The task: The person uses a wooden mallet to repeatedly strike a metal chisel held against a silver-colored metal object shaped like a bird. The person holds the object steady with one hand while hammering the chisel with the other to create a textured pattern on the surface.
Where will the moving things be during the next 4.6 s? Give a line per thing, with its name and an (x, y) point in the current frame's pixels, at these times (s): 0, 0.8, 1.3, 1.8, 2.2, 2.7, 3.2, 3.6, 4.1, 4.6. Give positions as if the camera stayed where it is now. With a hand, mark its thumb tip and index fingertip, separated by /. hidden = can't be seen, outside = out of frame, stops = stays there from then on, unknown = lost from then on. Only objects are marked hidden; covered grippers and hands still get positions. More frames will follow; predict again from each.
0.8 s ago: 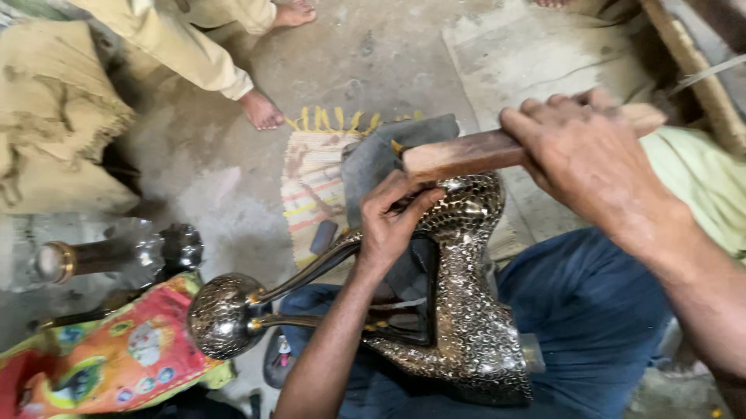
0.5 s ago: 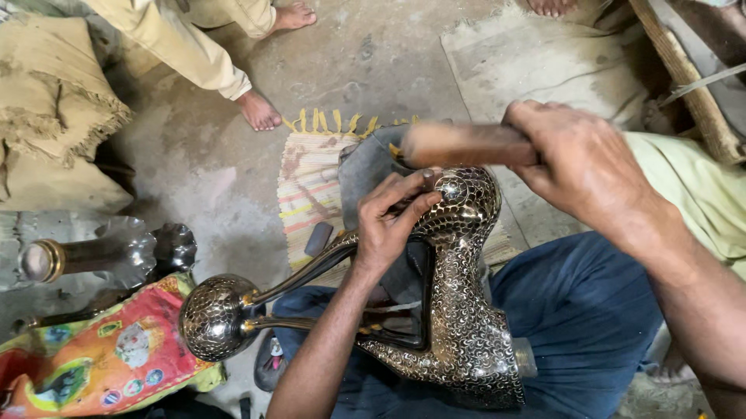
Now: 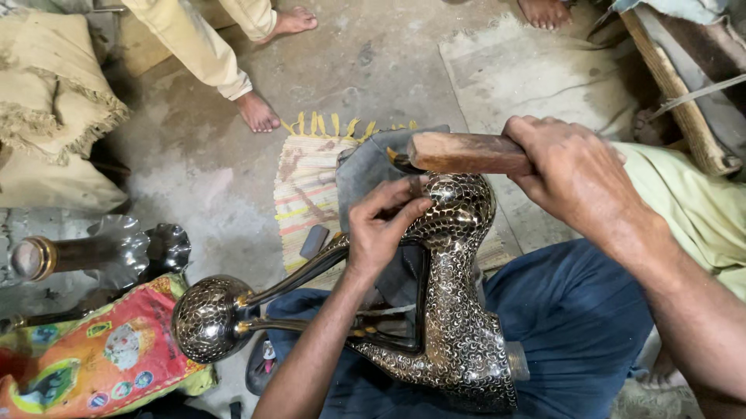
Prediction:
wooden mallet stick: (507, 156) (500, 137) (520, 151) (495, 135) (495, 152) (499, 130) (513, 160) (510, 162) (519, 164) (492, 146)
right hand: (511, 163)/(520, 153) (498, 158)/(510, 135) (517, 145)/(515, 144) (503, 152)/(510, 135) (501, 160)/(508, 143) (507, 147)/(513, 141) (504, 165)/(506, 150) (506, 169)/(509, 149) (515, 168)/(508, 151) (495, 151)/(506, 139)

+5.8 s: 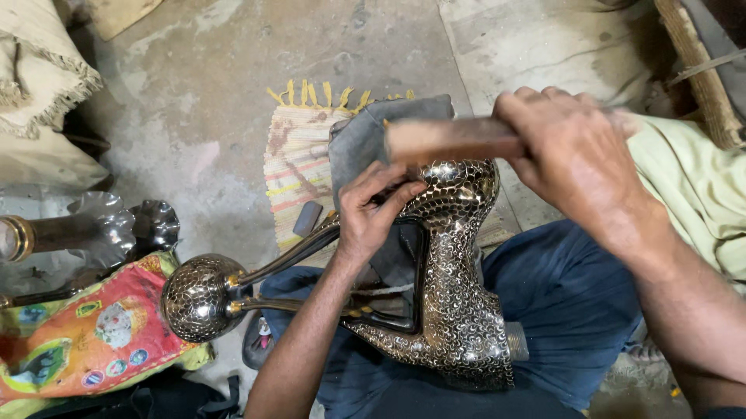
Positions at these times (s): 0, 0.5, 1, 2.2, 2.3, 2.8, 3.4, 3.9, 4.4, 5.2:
wooden mallet stick: (508, 136) (526, 118) (525, 132) (499, 124) (514, 135) (534, 139) (523, 130) (523, 131) (491, 120) (527, 131)
right hand: (511, 143)/(512, 120) (516, 122)/(518, 100) (516, 132)/(525, 118) (512, 131)/(518, 118) (509, 143)/(516, 121) (522, 144)/(521, 126) (508, 131)/(518, 112) (520, 134)/(517, 115) (509, 133)/(514, 114) (514, 138)/(512, 113)

